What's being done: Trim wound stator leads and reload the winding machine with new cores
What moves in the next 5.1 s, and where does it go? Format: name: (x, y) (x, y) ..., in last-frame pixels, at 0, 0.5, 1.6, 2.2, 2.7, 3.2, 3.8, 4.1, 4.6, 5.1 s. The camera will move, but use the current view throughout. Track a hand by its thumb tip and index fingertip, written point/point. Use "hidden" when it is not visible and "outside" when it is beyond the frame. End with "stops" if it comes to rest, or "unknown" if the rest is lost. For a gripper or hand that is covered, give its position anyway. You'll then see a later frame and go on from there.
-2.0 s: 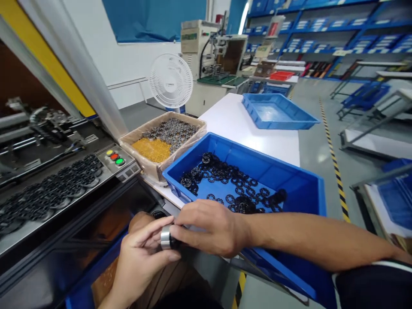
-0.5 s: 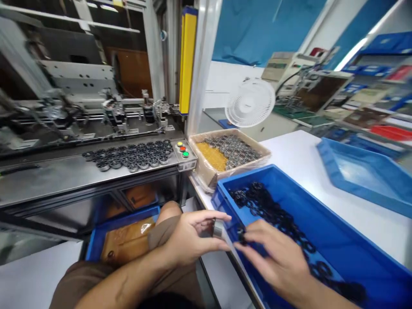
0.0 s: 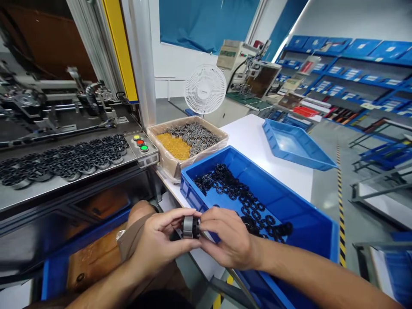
steel stator core: (188, 227) (188, 232) outside outside outside outside outside outside hidden hidden
steel stator core: hidden hidden hidden hidden hidden hidden hidden (162, 193) (191, 222) (192, 220)
black plastic end cap: hidden hidden hidden hidden hidden hidden hidden (207, 192) (202, 221) (199, 222)
left hand: (201, 245)/(198, 214) (200, 255)/(198, 217) outside outside (182, 150)/(180, 147) (193, 159)/(193, 156) (190, 150)/(186, 147) (163, 201)/(167, 185) (197, 240)/(196, 210) (201, 240)/(199, 208)

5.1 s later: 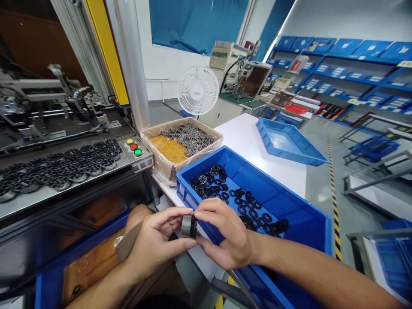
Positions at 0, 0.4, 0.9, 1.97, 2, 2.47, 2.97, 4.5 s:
steel stator core: (187, 225) (186, 228) (185, 224) (163, 221) (163, 222) (187, 234) (182, 234) outside
black plastic end cap: hidden hidden hidden (215, 178) (213, 177) (194, 234) (189, 235) hidden
left hand: (196, 245)/(193, 212) (195, 247)/(193, 214) (187, 235)/(192, 208) (172, 234)/(170, 203) (173, 235)/(170, 202) (199, 256)/(196, 218) (194, 256)/(191, 217) outside
right hand: (203, 237)/(195, 218) (197, 239)/(195, 218) (198, 210)/(200, 188) (216, 180)/(214, 178) (215, 179)/(212, 177) (200, 230)/(194, 224) (199, 242)/(188, 230) (206, 189)/(204, 185)

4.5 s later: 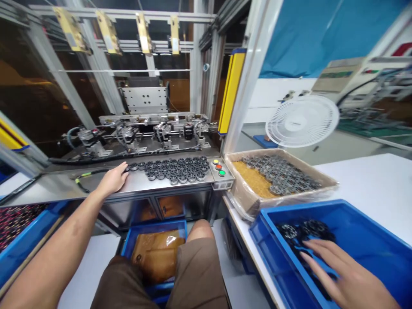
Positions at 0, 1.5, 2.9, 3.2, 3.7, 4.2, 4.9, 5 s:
steel stator core: hidden (251, 211) (294, 299) (294, 300) (292, 301) (296, 302) (249, 258) (249, 257)
left hand: (128, 173)/(129, 168) (262, 221)/(256, 198) outside/(301, 286) outside/(300, 286) outside/(298, 286) outside/(301, 283) (265, 271)/(262, 256) (266, 274)/(263, 247)
right hand: (305, 256)/(299, 247) (292, 274)/(301, 284) outside/(324, 304) outside/(315, 301) outside/(311, 299) outside/(311, 267) (297, 259)/(303, 259) (301, 258)/(306, 260)

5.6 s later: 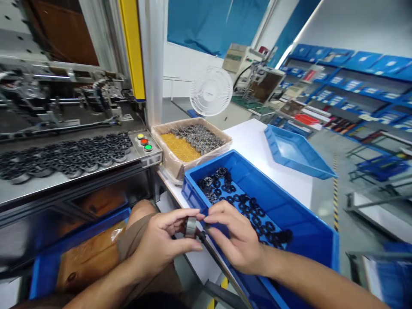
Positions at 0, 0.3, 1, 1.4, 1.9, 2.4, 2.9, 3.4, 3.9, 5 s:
steel stator core: (191, 227) (198, 233) (196, 236) (189, 228) outside hidden hidden hidden hidden hidden
left hand: (204, 250)/(202, 212) (210, 257)/(209, 219) (208, 261)/(207, 220) (197, 240)/(201, 211) outside (28, 155)/(33, 143) (183, 152)/(181, 146) (186, 146)/(184, 141) (187, 139)/(184, 135) (193, 235)/(190, 202)
right hand: (212, 228)/(204, 221) (213, 232)/(208, 226) (209, 247)/(204, 230) (206, 243)/(201, 226) unknown

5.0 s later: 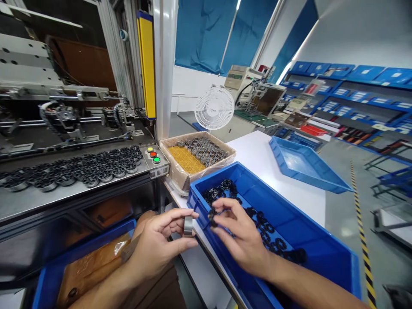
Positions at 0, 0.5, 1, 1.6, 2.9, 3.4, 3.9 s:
steel stator core: (188, 226) (205, 238) (202, 239) (201, 232) (201, 242) stops
black plastic end cap: (212, 218) (212, 240) (209, 243) (205, 237) hidden hidden hidden
left hand: (197, 244)/(194, 212) (214, 259)/(212, 225) (210, 261)/(210, 225) (201, 245)/(209, 220) (211, 272)/(209, 231) stops
right hand: (217, 223)/(210, 220) (216, 244)/(216, 242) (216, 252)/(213, 241) (217, 209)/(217, 191) (215, 243)/(211, 237) (213, 252)/(208, 238) (213, 257)/(210, 239)

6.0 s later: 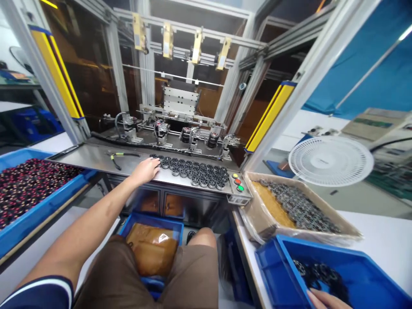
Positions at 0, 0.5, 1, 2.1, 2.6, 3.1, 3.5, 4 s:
green and black cutters: (117, 157) (117, 157) (117, 157) (117, 157) (129, 151) (120, 132) stops
left hand: (163, 167)/(162, 163) (112, 166)/(113, 162) (106, 171)/(104, 164) (103, 158)/(105, 161) (123, 157)/(123, 161) (127, 155)/(127, 161) (127, 158)/(125, 162) (128, 162)/(125, 164)

